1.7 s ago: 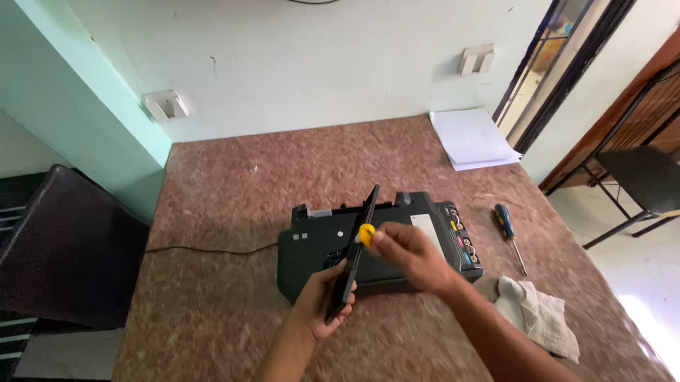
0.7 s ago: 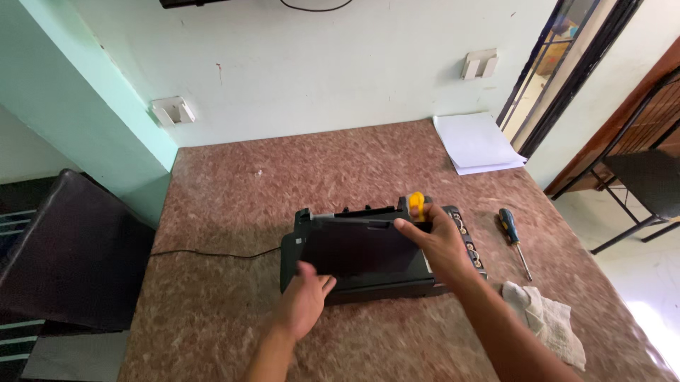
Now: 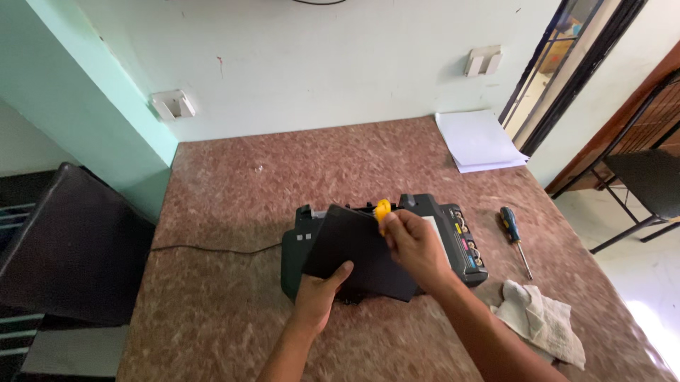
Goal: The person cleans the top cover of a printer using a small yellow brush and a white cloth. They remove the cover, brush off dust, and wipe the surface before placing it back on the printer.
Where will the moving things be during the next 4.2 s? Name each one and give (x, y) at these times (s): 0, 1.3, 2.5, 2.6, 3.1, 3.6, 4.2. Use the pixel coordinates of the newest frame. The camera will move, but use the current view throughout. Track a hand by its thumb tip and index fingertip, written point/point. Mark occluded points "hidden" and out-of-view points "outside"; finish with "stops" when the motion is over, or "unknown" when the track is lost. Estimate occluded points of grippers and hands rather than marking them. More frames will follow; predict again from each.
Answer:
black plastic printer cover: (361, 253) (353, 252) (382, 297) (380, 290) (384, 293) (387, 294) (386, 300)
small yellow brush: (382, 214) (385, 231) (360, 230) (370, 214) (368, 230) (368, 237) (376, 226)
left hand: (349, 264)/(346, 248) (334, 258)/(330, 241) (364, 279)/(361, 262) (364, 278)/(360, 262) (362, 276)/(349, 265) (368, 281)/(367, 267) (367, 286)/(365, 271)
right hand: (386, 217)/(380, 234) (392, 233)/(395, 241) (372, 230)/(375, 233) (372, 225)/(374, 228) (380, 222)/(378, 225) (382, 234)/(381, 235) (386, 229)/(386, 238)

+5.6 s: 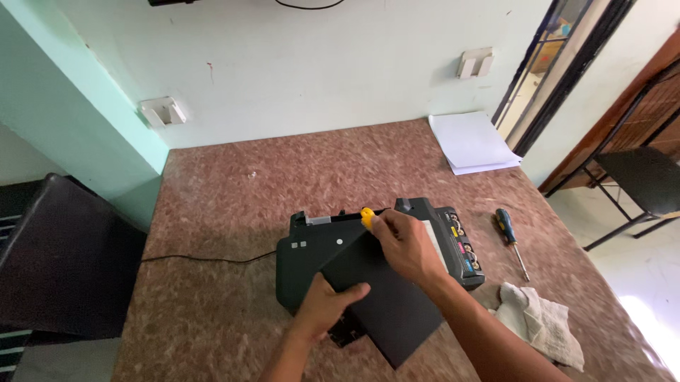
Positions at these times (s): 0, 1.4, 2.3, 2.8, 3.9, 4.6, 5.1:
black plastic printer cover: (382, 297) (328, 228) (329, 223) (331, 236) (326, 230) (319, 230) (324, 231)
small yellow brush: (369, 220) (377, 253) (384, 247) (379, 236) (387, 231) (384, 245) (381, 237)
left hand: (366, 286)/(362, 271) (299, 257)/(311, 252) (321, 260)/(316, 246) (331, 269)/(330, 258) (325, 264)/(327, 252) (320, 262)/(321, 252) (322, 267)/(321, 253)
right hand: (377, 221)/(379, 231) (381, 257)/(379, 269) (385, 255)/(383, 264) (384, 238)/(374, 250) (390, 232)/(380, 245) (393, 245)/(385, 258) (390, 231)/(385, 246)

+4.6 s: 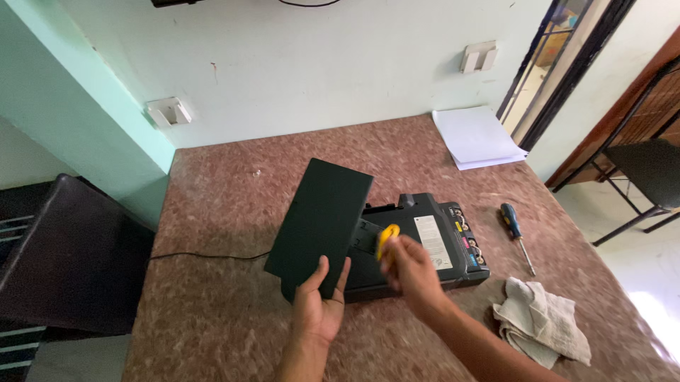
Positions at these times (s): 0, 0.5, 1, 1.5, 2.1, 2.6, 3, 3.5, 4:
small yellow brush: (387, 240) (383, 232) (383, 222) (366, 240) (369, 231) (363, 251) (361, 253) (387, 254) (379, 255)
right hand: (395, 240)/(387, 252) (392, 226)/(388, 241) (390, 220)/(382, 233) (373, 238)/(368, 253) (373, 235)/(368, 250) (368, 259)/(373, 262) (367, 263)/(375, 265) (394, 252)/(387, 266) (393, 250)/(385, 261)

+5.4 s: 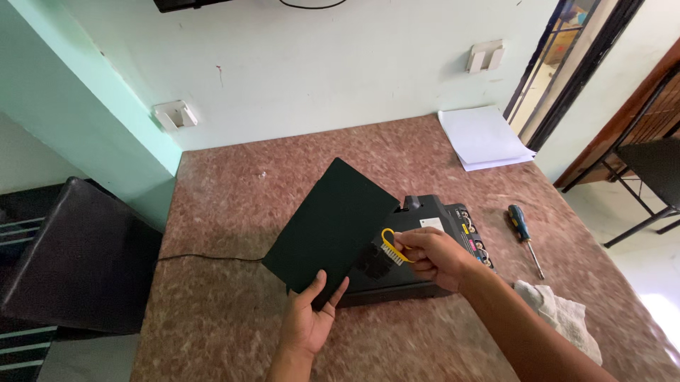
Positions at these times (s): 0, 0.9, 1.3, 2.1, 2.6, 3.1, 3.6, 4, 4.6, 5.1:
black plastic printer cover: (331, 230) (318, 239) (323, 243) (316, 239) (320, 241) (296, 226) (344, 258) (353, 251) (349, 250) (360, 258)
small yellow brush: (394, 247) (351, 254) (352, 259) (371, 257) (387, 231) (371, 239) (381, 225) (407, 212) (418, 224) (393, 242)
left hand: (322, 270)/(317, 253) (314, 262)/(324, 256) (317, 261)/(329, 258) (316, 263)/(318, 254) (319, 266)/(316, 255) (298, 264)/(296, 253) (324, 289)/(318, 268) (286, 271)/(299, 258) (306, 268)/(306, 257) (320, 270)/(315, 258)
right hand: (395, 230)/(399, 247) (355, 270)/(357, 264) (362, 272)/(362, 264) (380, 255)/(380, 264) (392, 234)/(390, 243) (383, 228)/(372, 237) (387, 218)/(385, 225) (404, 222)/(405, 226) (415, 226)/(414, 230) (393, 246)/(396, 240)

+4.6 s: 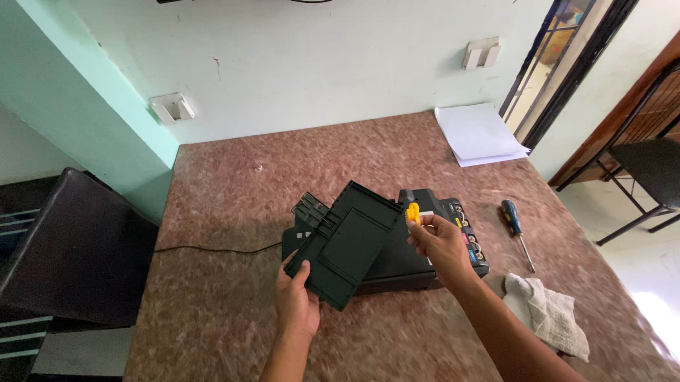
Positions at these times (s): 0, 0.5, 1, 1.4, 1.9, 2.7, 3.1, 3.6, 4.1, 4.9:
black plastic printer cover: (345, 244) (357, 252) (365, 254) (372, 245) (344, 252) (355, 254) (349, 253) (352, 255) (379, 260) (395, 259)
small yellow brush: (413, 215) (388, 232) (392, 230) (414, 210) (461, 215) (469, 232) (516, 252) stops
white cloth: (546, 313) (546, 313) (546, 313) (546, 313) (546, 313) (546, 313) (488, 302) (489, 300) (437, 286) (494, 274)
left hand: (303, 261)/(303, 251) (316, 264)/(312, 252) (328, 263)/(327, 250) (331, 251)/(330, 239) (302, 257)/(302, 247) (309, 258)/(310, 248) (306, 255)/(309, 247) (311, 257)/(313, 249) (346, 255)/(348, 248) (359, 251)/(364, 242)
right hand: (411, 221)/(409, 226) (389, 241)/(392, 235) (389, 242)/(403, 232) (414, 224)/(426, 217) (457, 223)/(467, 218) (459, 235)/(474, 231) (469, 274)/(493, 262) (474, 273)/(483, 271) (397, 256)/(402, 240) (435, 234)/(439, 214)

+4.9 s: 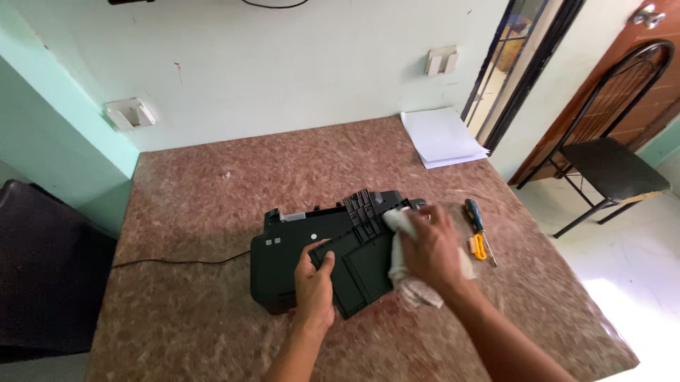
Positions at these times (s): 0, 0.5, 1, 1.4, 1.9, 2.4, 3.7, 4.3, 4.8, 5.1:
black plastic printer cover: (365, 260) (366, 264) (367, 266) (359, 267) (344, 257) (355, 242) (356, 264) (348, 262) (354, 277) (349, 276)
white cloth: (416, 263) (393, 268) (380, 275) (405, 259) (412, 265) (414, 250) (417, 255) (384, 264) (381, 261) (363, 255)
left hand: (329, 253)/(334, 244) (331, 254)/(334, 244) (332, 257)/(335, 248) (323, 256)/(327, 247) (303, 253)/(303, 242) (284, 246)/(332, 263) (313, 266)/(318, 256) (300, 238)/(301, 225) (322, 245)/(327, 235) (301, 241)/(318, 238)
right hand: (403, 233)/(406, 213) (387, 245)/(385, 226) (373, 250)/(369, 224) (404, 229)/(408, 210) (410, 230)/(414, 219) (418, 232)/(417, 211) (431, 234)/(419, 213) (374, 244)/(381, 217) (373, 228)/(383, 206) (363, 247)/(366, 218)

